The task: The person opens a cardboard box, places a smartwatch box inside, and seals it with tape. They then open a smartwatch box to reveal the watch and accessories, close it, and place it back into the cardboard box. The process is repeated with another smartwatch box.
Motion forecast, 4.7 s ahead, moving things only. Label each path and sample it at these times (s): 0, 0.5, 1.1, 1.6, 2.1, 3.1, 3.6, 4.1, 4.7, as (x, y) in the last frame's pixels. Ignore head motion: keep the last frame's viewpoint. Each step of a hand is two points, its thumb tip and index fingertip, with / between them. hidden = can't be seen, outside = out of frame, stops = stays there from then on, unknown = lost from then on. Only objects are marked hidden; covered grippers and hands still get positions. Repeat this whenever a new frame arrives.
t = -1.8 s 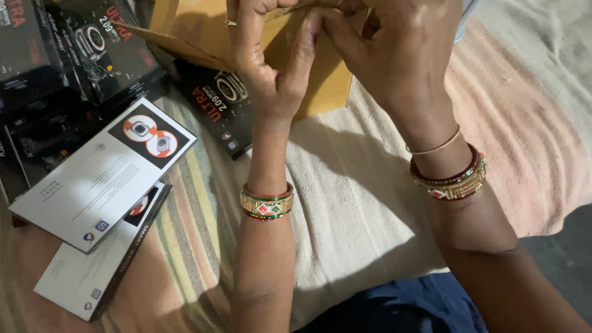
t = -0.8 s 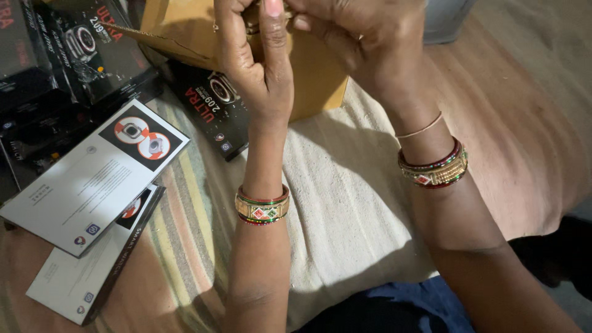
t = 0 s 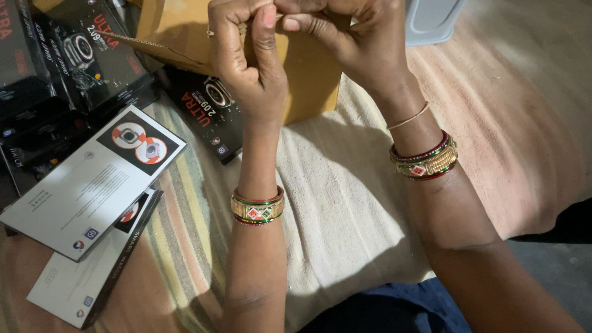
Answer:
flat closed brown cardboard box: (308, 70) (339, 37) (299, 59) (293, 58) (298, 60) (309, 62) (303, 61) outside outside
left hand: (266, 13)/(265, 15) (319, 78)/(294, 49) (255, 47)/(240, 61) (265, 59)/(236, 56) (221, 33)/(226, 33) (269, 51)/(264, 46) (264, 54)/(252, 33) outside (78, 28)/(38, 9)
right hand: (291, 18)/outside outside (314, 43)/outside (299, 48)/(333, 1) unknown

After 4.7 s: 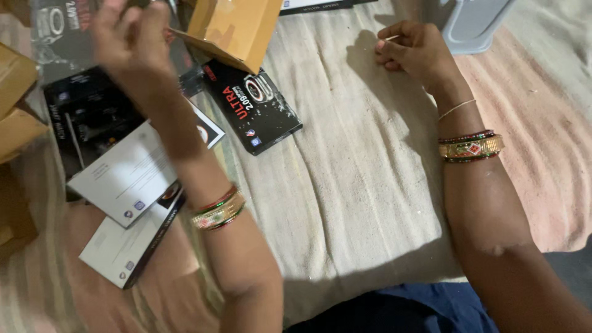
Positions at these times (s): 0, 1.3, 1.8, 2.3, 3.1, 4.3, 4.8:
brown cardboard carton with flaps: (231, 30) (313, 28) (321, 18) stops
black Ultra smartwatch box lid: (252, 104) (252, 104) (253, 96) (279, 40) (325, 11) (327, 63) (343, 69)
white smartwatch box tray: hidden hidden hidden (270, 83) (291, 50) (297, 92) (318, 101)
left hand: (153, 24)/(124, 8) (240, 31)/(230, 6) (209, 28)/(205, 19) (172, 7)/(181, 11) (235, 10)/outside (230, 58)/(275, 31) (257, 64)/(282, 44)
right hand: (381, 43)/(381, 37) outside/(403, 7) (238, 157)/(258, 86) (340, 48)/(301, 71) (370, 60)/(311, 42) (331, 118)/(313, 50) (344, 109)/(320, 49)

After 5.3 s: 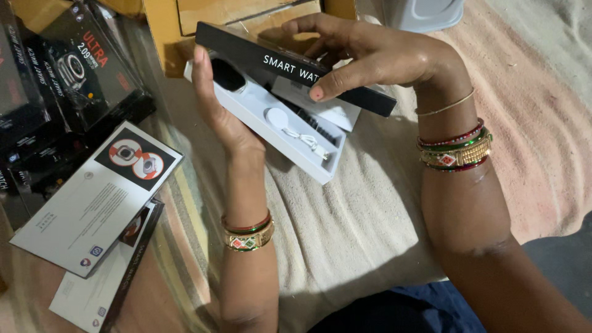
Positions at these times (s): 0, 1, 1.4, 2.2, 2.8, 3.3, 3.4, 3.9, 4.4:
black Ultra smartwatch box lid: (294, 68) (301, 42) (304, 48) (305, 63) stops
white smartwatch box tray: (273, 118) (203, 136) (190, 135) (221, 114) (256, 118) (291, 136) (292, 140) (298, 150) (295, 150)
smartwatch body: (228, 74) (314, 58) (317, 66) (319, 45) (322, 27) (325, 21) (318, 24) (279, 90) (269, 93)
white charging cable: (298, 134) (299, 159) (299, 159) (299, 159) hidden hidden hidden hidden hidden
black ribbed watch strap: (313, 122) (277, 147) stops
white instruction leaflet: (319, 100) (336, 123) stops
left hand: (194, 67)/(206, 38) (146, 74)/(188, 37) (115, 87)/(173, 27) (136, 102)/(155, 25) (180, 90)/(214, 23) (230, 66)/(285, 32) (235, 59)/(296, 42) (252, 53)/(308, 37) (243, 46)/(262, 66)
right hand: (315, 101)/(289, 31) (297, 83)/(293, 10) (334, 93)/(318, 21) (305, 110)/(285, 107) (338, 24)/(332, 26) outside outside/(319, 8) (273, 88)/(268, 62) (269, 96)/(261, 69)

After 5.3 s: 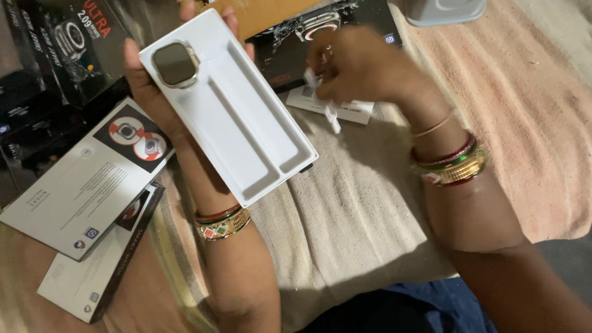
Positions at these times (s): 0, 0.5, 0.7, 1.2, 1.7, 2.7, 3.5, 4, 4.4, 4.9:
white smartwatch box tray: (229, 106) (248, 105) (244, 102) (200, 96) (226, 92) (262, 79) (240, 82) (251, 89) (250, 92) (259, 90)
smartwatch body: (176, 64) (198, 58) (191, 55) (133, 67) (163, 62) (204, 56) (175, 59) (191, 63) (181, 64) (199, 62)
white charging cable: (324, 100) (274, 98) (289, 109) (249, 92) (276, 93) (305, 74) (288, 80) (298, 86) (272, 88) hidden
black ribbed watch strap: (306, 168) (307, 164) (308, 163) (309, 158) (324, 10) (274, 108) (253, 113) (266, 117) (248, 124) (267, 121)
white instruction leaflet: (333, 106) (333, 106) (333, 106) (333, 106) (333, 106) (333, 106) (333, 106) (355, 119) (358, 62) hidden
left hand: (125, 44)/(190, 11) (147, 36)/(217, 16) (141, 38)/(210, 16) (84, 67)/(141, 1) (111, 54)/(169, 0) (151, 50)/(208, 11) (116, 56)/outside (137, 57)/(182, 0) (138, 64)/(175, 4) (151, 54)/(195, 2)
right hand: (321, 93)/(315, 67) (261, 87)/(269, 72) (286, 57)/(294, 46) (282, 151)/(288, 133) (334, 24)/(338, 38) (297, 91)/(299, 75) (346, 97)/(348, 78) (351, 84)/(351, 79) (380, 46)/(388, 39) (287, 78)/(316, 82)

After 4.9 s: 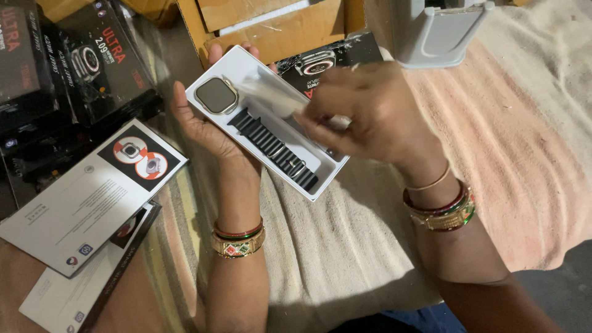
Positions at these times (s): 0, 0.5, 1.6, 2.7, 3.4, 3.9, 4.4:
brown cardboard carton with flaps: (273, 25) (273, 25) (273, 25) (273, 25) (273, 25) (272, 26) (314, 80)
black Ultra smartwatch box lid: (324, 63) (318, 77) (267, 106) (264, 113) (324, 92) (411, 40) (398, 22)
white smartwatch box tray: (266, 123) (251, 123) (263, 139) (248, 130) hidden hidden hidden
smartwatch body: (216, 96) (194, 94) hidden hidden hidden hidden hidden
black ribbed watch strap: (273, 150) (249, 152) hidden hidden hidden hidden hidden
white instruction leaflet: (282, 100) (268, 116) hidden hidden hidden hidden hidden
left hand: (175, 87)/(219, 48) (150, 88)/(199, 47) (188, 89)/(216, 60) (180, 83)/(215, 48) (239, 73)/(249, 48) (260, 64)/(248, 49) (287, 106)/(270, 133)
right hand: (296, 115)/(320, 120) (338, 96)/(337, 57) (290, 159)/(294, 73) (291, 174)/(283, 82) (339, 56)/(330, 46) outside/(487, 12) outside/(526, 10)

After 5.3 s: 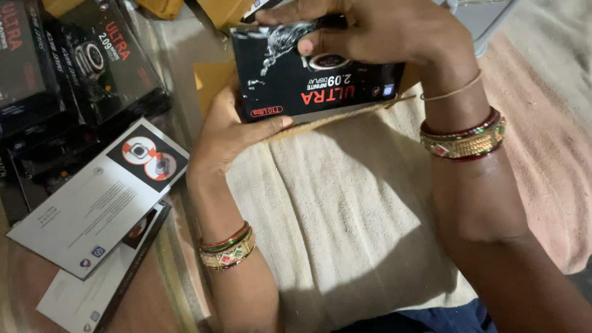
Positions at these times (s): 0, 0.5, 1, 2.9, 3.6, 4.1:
brown cardboard carton with flaps: (301, 106) (306, 89) (302, 93) (325, 83) (322, 85) (327, 84)
black Ultra smartwatch box lid: (316, 72) (312, 81) (293, 87) (331, 75) (331, 75) hidden
left hand: (289, 120)/(270, 72) (265, 72)/(265, 68) (256, 86)/(232, 116) (291, 93)/(253, 32) (279, 93)/(246, 54) (286, 106)/(235, 75)
right hand: (298, 51)/(267, 17) (339, 45)/(319, 29) (332, 76)/(306, 58) (373, 6)/(375, 19) (366, 72)/(385, 20) (360, 46)/(352, 22)

